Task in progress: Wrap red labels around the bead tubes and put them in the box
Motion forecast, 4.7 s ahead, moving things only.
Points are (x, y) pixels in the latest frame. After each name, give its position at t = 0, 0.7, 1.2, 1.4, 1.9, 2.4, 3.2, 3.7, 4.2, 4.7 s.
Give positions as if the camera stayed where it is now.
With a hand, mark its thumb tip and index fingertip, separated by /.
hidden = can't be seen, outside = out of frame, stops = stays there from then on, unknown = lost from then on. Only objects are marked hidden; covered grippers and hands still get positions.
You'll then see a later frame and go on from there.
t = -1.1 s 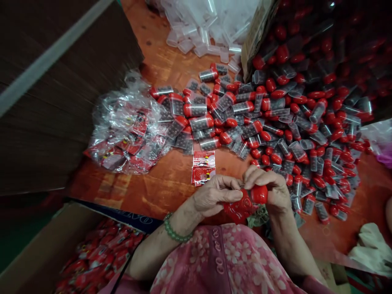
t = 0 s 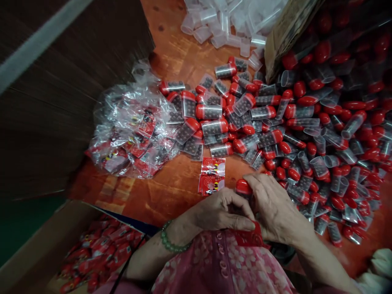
red printed label sleeve: (249, 236) (261, 214) (260, 218) (260, 216) (248, 212) (253, 206) (238, 219) (239, 238) (242, 230) (245, 227)
red-capped bead tube: (243, 192) (246, 180) (247, 182) (247, 182) (243, 184) (244, 183) (240, 184) (247, 197) (245, 192) (242, 190)
left hand: (259, 231)/(253, 230) (270, 206)/(264, 211) (269, 211)/(264, 215) (269, 211)/(263, 215) (257, 211)/(251, 214) (253, 201)/(252, 209) (246, 214)/(241, 217) (246, 238)/(240, 238) (251, 227)/(246, 229) (252, 223)/(249, 226)
right hand: (247, 206)/(242, 180) (249, 190)/(246, 171) (248, 189)/(242, 173) (250, 188)/(243, 178) (253, 191)/(240, 173) (245, 178)/(241, 178) (237, 215)/(237, 173) (245, 214)/(245, 183) (245, 214)/(243, 176) (241, 206)/(241, 174)

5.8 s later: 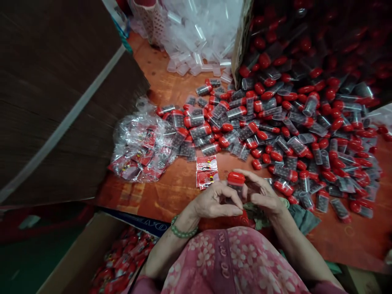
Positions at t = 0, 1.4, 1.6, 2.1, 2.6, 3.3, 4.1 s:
red printed label sleeve: (241, 220) (222, 211) (229, 210) (236, 198) (236, 192) (236, 198) hidden
red-capped bead tube: (235, 185) (231, 181) (230, 179) (232, 172) (233, 168) (231, 176) (239, 178)
left hand: (244, 216)/(239, 216) (228, 206)/(226, 213) (233, 206)/(232, 211) (240, 195)/(237, 198) (240, 186)/(239, 190) (238, 195)/(234, 200) (240, 183)/(243, 182)
right hand: (250, 198)/(231, 172) (232, 201)/(227, 169) (232, 194)/(229, 167) (236, 181)/(230, 161) (234, 186)/(235, 149) (243, 173)/(229, 168) (233, 176)/(233, 166)

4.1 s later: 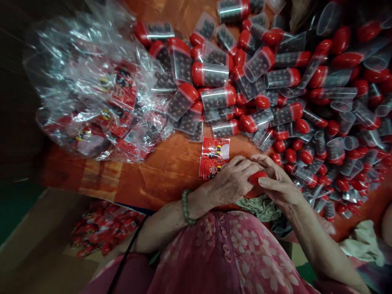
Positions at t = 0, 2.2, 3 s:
red-capped bead tube: (257, 178) (262, 174) (262, 170)
left hand: (254, 182)/(256, 179) (257, 177)/(265, 178) (260, 180)/(260, 184)
right hand: (257, 180)/(251, 160) (305, 159)/(307, 122) (266, 168)/(262, 161)

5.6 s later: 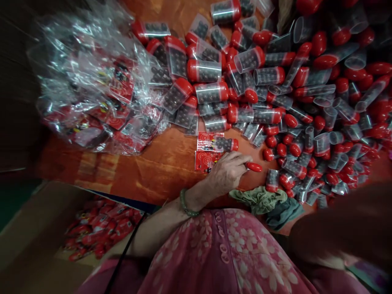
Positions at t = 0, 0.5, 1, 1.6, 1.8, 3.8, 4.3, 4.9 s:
red-capped bead tube: (253, 167) (254, 165) (250, 162) (260, 163) (253, 163) (258, 170) stops
left hand: (245, 167)/(249, 168) (245, 167)/(248, 170) (246, 166)/(248, 168) (250, 173)/(247, 178) (246, 168)/(247, 170) (257, 174)/(255, 178) (256, 173)/(255, 178) (257, 172)/(259, 176)

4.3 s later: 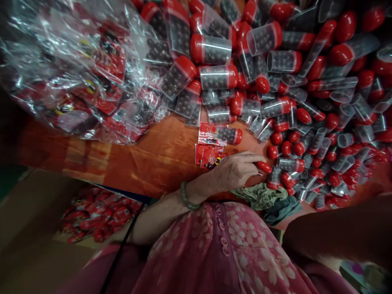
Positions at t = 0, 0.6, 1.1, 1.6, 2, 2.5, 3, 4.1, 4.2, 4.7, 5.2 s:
red printed label sleeve: hidden hidden (263, 178) (267, 175) (250, 176) (245, 179) (236, 192) (227, 151) (226, 146) (226, 141) (224, 141)
red-capped bead tube: (263, 167) (263, 167) (267, 162) (285, 160) (276, 181) (256, 179) (246, 182) (245, 168) (244, 166) (243, 164) (244, 162)
left hand: (261, 171)/(259, 175) (261, 170)/(263, 174) (264, 174)/(262, 179) (260, 174)/(257, 171) (249, 177)/(248, 173) (244, 177)/(244, 177) (241, 182)/(239, 186) (244, 164)/(236, 165) (243, 163)/(235, 161) (237, 153)/(230, 155) (240, 151)/(235, 155)

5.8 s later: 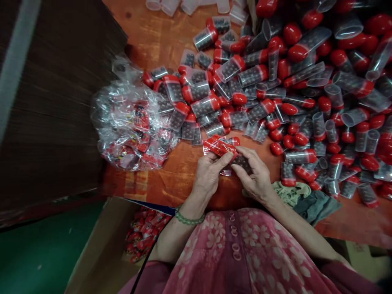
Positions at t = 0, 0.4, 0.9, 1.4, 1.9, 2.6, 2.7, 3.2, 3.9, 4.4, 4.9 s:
red printed label sleeve: (219, 148) (221, 146) (215, 150) (220, 152) (225, 150) (224, 145) (226, 145) (222, 148) (217, 152) (216, 149) (207, 148)
red-capped bead tube: (241, 161) (241, 160) (237, 163) (239, 165) (243, 166) (242, 162) (242, 162) (239, 162) (234, 163) (234, 159) (225, 160)
left hand: (235, 152)/(231, 152) (230, 151)/(232, 155) (227, 154)/(228, 161) (235, 161)/(231, 161) (238, 160)/(236, 160) (233, 157)/(233, 158) (235, 156)/(234, 155) (235, 155)/(232, 160) (233, 154)/(232, 153) (230, 153)/(230, 153) (221, 149)/(228, 149)
right hand: (234, 164)/(233, 148) (235, 162)/(233, 148) (231, 167)/(228, 153) (234, 168)/(232, 154) (237, 168)/(240, 155) (237, 164)/(239, 148) (235, 165)/(238, 149) (233, 164)/(235, 150) (228, 167)/(231, 157) (226, 164)/(228, 156) (224, 168)/(223, 159)

